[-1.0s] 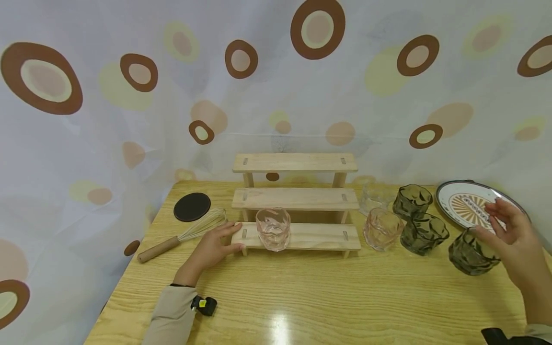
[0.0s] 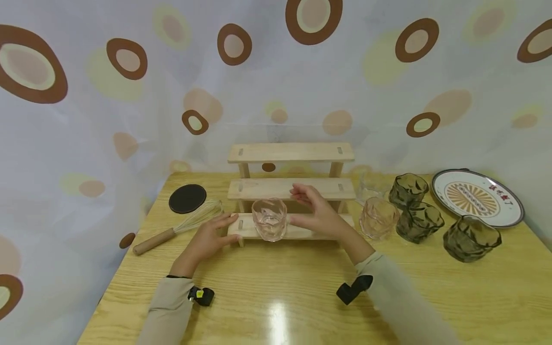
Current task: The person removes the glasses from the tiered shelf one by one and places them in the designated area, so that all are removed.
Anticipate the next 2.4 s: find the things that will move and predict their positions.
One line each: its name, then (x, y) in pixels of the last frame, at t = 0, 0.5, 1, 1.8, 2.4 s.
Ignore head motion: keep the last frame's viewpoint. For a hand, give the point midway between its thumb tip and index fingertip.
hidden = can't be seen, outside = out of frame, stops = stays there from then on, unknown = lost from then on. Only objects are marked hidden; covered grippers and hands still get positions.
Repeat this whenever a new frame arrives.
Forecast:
pink translucent glass: (269, 219) (269, 219) (269, 219) (352, 228) (406, 251)
right hand: (297, 200) (277, 208) (276, 208) (355, 218) (410, 237)

